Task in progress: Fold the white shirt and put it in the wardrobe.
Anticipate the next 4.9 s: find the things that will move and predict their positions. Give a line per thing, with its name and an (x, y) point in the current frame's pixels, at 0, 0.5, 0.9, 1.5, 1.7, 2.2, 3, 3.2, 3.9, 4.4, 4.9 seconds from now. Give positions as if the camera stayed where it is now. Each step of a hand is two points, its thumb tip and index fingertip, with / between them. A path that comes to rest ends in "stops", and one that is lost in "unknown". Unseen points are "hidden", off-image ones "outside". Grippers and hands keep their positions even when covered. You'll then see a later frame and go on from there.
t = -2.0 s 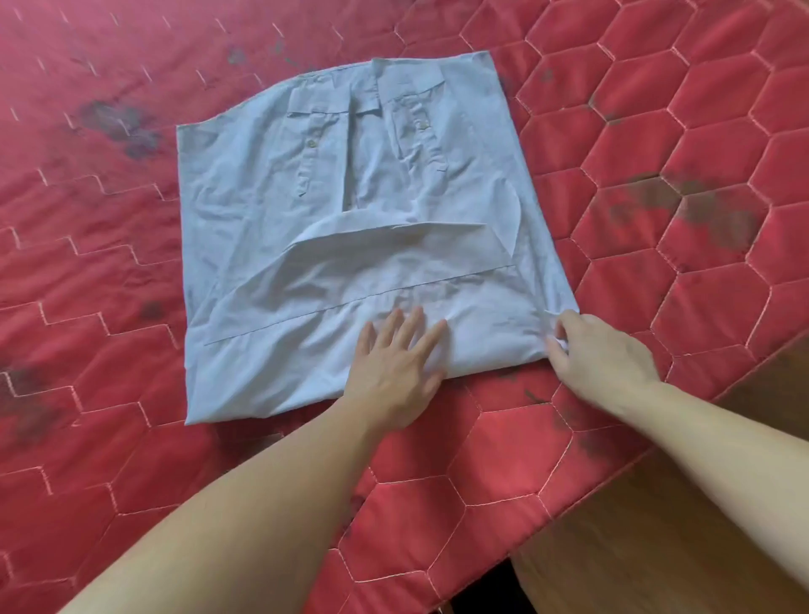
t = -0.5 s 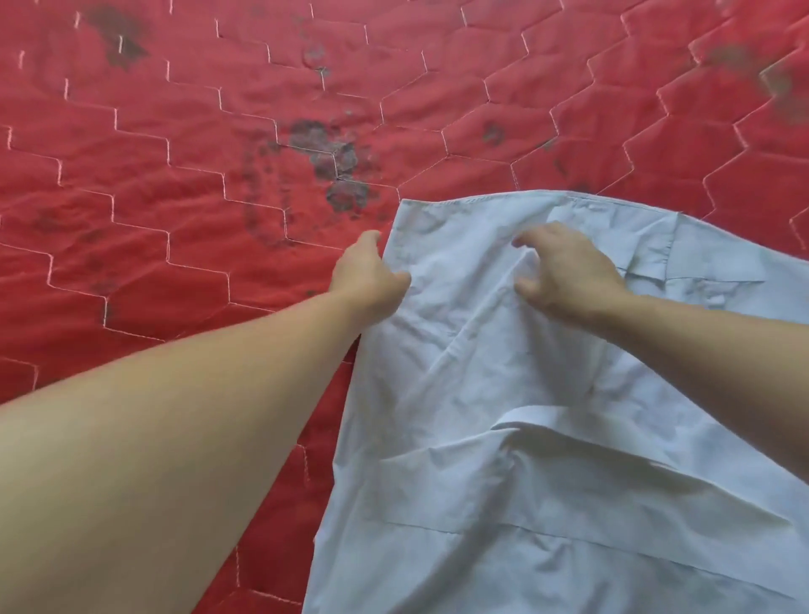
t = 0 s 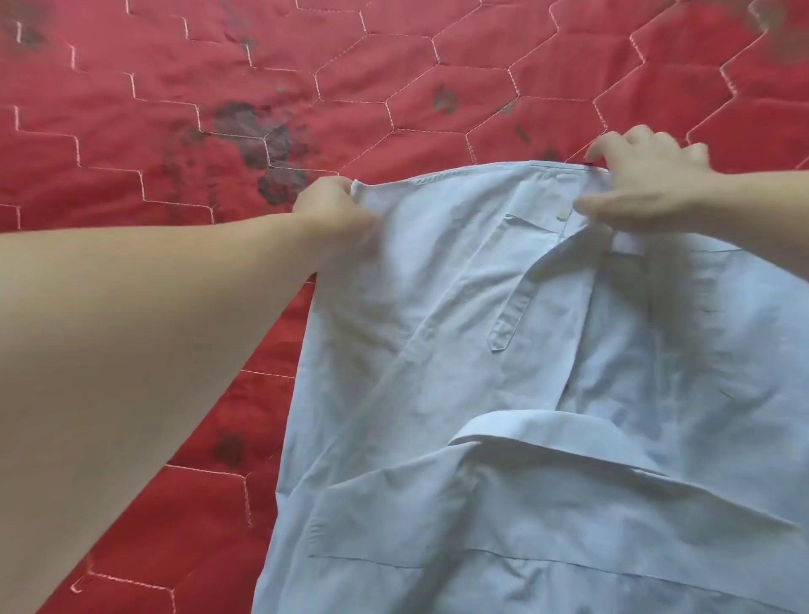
white shirt: (550, 418) (575, 431) (581, 503) (561, 503) (556, 486) (553, 494) (545, 499) (546, 502) (549, 499) (541, 502) (565, 525)
left hand: (360, 220)/(362, 212) (444, 220)/(455, 221) (376, 314)/(402, 319) (499, 478)/(518, 425) (504, 437)/(547, 411) (499, 446)/(517, 434) (483, 504)/(506, 507) (491, 515)/(504, 502) (626, 454)/(609, 357) (621, 450)/(587, 346) (475, 422)/(433, 335)
right hand: (580, 198)/(592, 165) (692, 231)/(691, 221) (737, 360)/(749, 359) (702, 472)/(685, 450) (737, 479)/(712, 446) (780, 496)/(752, 476) (805, 569)/(800, 570) (758, 580)/(781, 587) (640, 430)/(649, 356) (728, 430)/(755, 357) (511, 424)/(511, 344)

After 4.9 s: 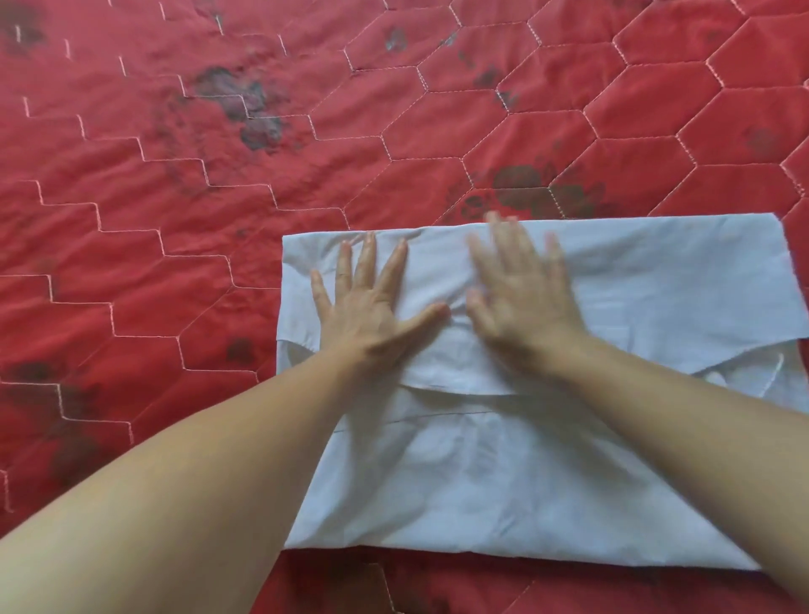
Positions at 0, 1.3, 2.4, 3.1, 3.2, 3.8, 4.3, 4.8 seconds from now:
white shirt: (537, 392) (533, 409) (700, 399) (681, 394) (689, 395) (677, 389) (675, 394) (690, 398)
left hand: (444, 302)/(403, 239) (318, 366)/(334, 349) outside/(738, 267) (765, 344)/(755, 281) (754, 341)/(767, 283) (629, 189)/(606, 222) (613, 205)/(561, 235) (613, 212)/(561, 233)
right hand: (470, 290)/(470, 236) (359, 440)/(393, 364) (801, 334)/(789, 358) (796, 327)/(738, 347) (792, 305)/(766, 347) (780, 208)/(796, 190) (763, 217)/(775, 245) (706, 254)/(713, 220)

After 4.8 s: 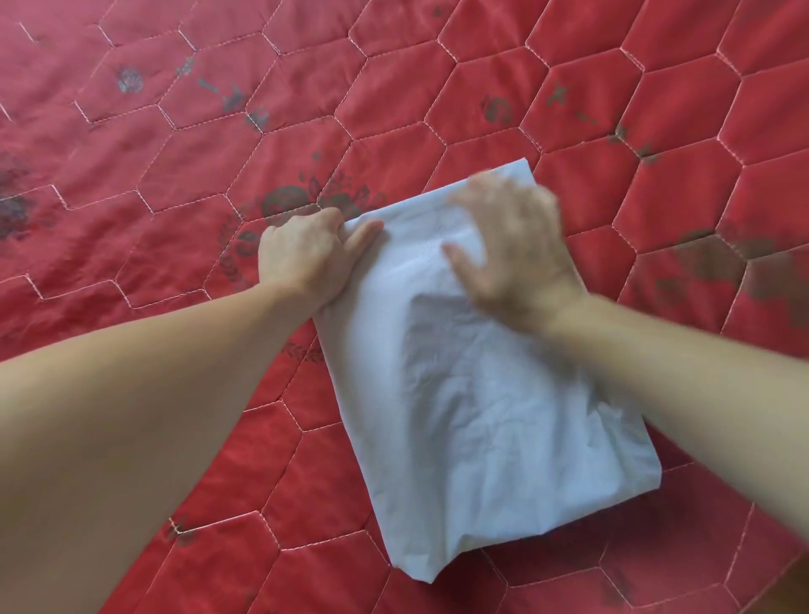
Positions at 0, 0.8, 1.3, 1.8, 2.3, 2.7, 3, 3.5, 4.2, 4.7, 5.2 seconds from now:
white shirt: (480, 373) (475, 355) (460, 371) (461, 379) (462, 310) (458, 352) (455, 355) (454, 376) (523, 324) (511, 349) (440, 269)
left hand: (374, 214)/(335, 247) (419, 303)/(410, 249) (447, 482)/(424, 396) (413, 498)/(413, 508) (359, 412)/(364, 379) (402, 474)/(417, 451) (385, 480)/(345, 442) (380, 530)/(383, 478) (267, 435)/(298, 363) (133, 112)/(222, 161) (257, 104)/(283, 117)
right hand: (446, 241)/(455, 201) (375, 442)/(380, 375) (547, 471)/(570, 407) (575, 452)/(581, 454) (597, 328)/(587, 266) (521, 331)/(572, 311) (561, 390)/(586, 403) (554, 477)/(535, 449) (719, 299)/(652, 262) (736, 96)/(766, 13) (536, 99)/(497, 84)

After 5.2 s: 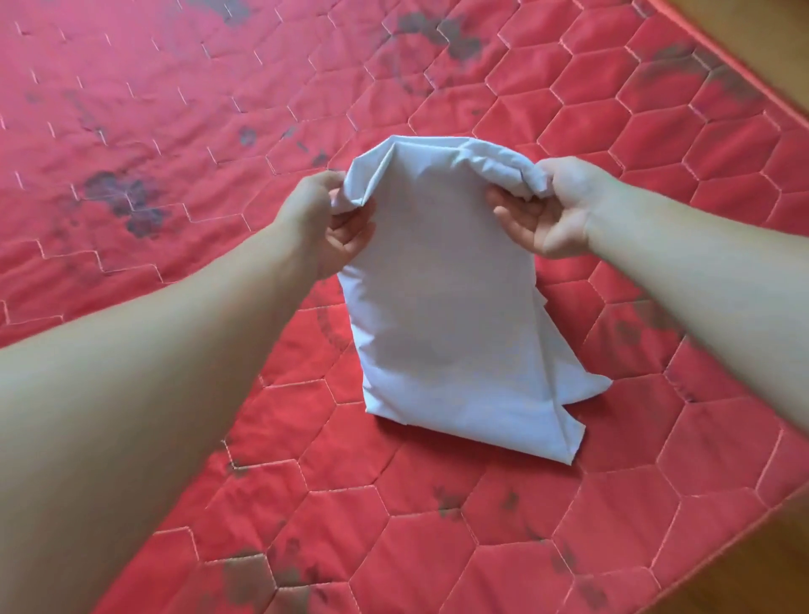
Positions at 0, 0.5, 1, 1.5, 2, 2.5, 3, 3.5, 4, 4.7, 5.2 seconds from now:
white shirt: (453, 294) (441, 290) (439, 291) (476, 357) (476, 404) (476, 407) (494, 414) (476, 427) (473, 403) hidden hidden
left hand: (351, 178)/(364, 186) (368, 249)/(356, 205) (364, 214)/(368, 198) (384, 342)/(399, 341) (446, 408)/(442, 361) (446, 385)/(411, 345) (463, 395)/(468, 395) (454, 441)/(462, 425) (423, 341)/(421, 352) unknown
right hand: (527, 193)/(502, 182) (442, 336)/(448, 303) (469, 208)/(478, 200) (568, 336)/(562, 326) (494, 397)/(487, 355) (496, 475)/(503, 495) (519, 377)/(499, 376) (489, 344)/(481, 351) (519, 297)/(510, 329) unknown

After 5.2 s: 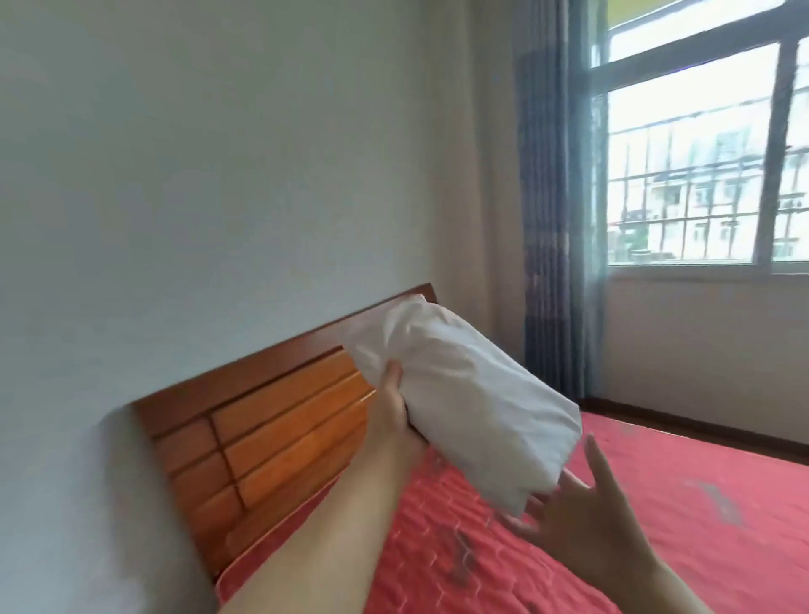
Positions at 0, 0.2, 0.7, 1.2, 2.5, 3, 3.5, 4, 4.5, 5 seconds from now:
white shirt: (470, 399) (289, 418) outside outside hidden hidden hidden hidden hidden hidden
left hand: (402, 356)/(430, 360) (203, 388)/(254, 381) outside unknown
right hand: (572, 438)/(507, 442) (364, 426)/(348, 432) outside outside unknown

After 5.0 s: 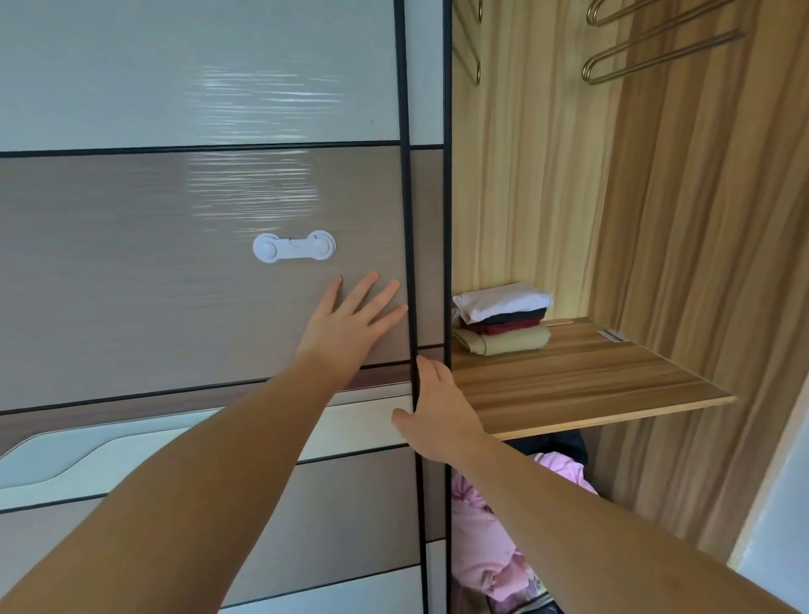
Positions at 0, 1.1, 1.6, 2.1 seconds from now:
sliding wardrobe door with white latch: (209, 304) (394, 279) (524, 271) (597, 261)
left hand: (360, 344)/(405, 296) (563, 325)/(612, 282) (701, 299)/(726, 274) (764, 303)/(795, 273)
right hand: (393, 406)/(416, 352) (560, 372)/(600, 345) (656, 334)/(706, 332) (727, 326)/(769, 328)

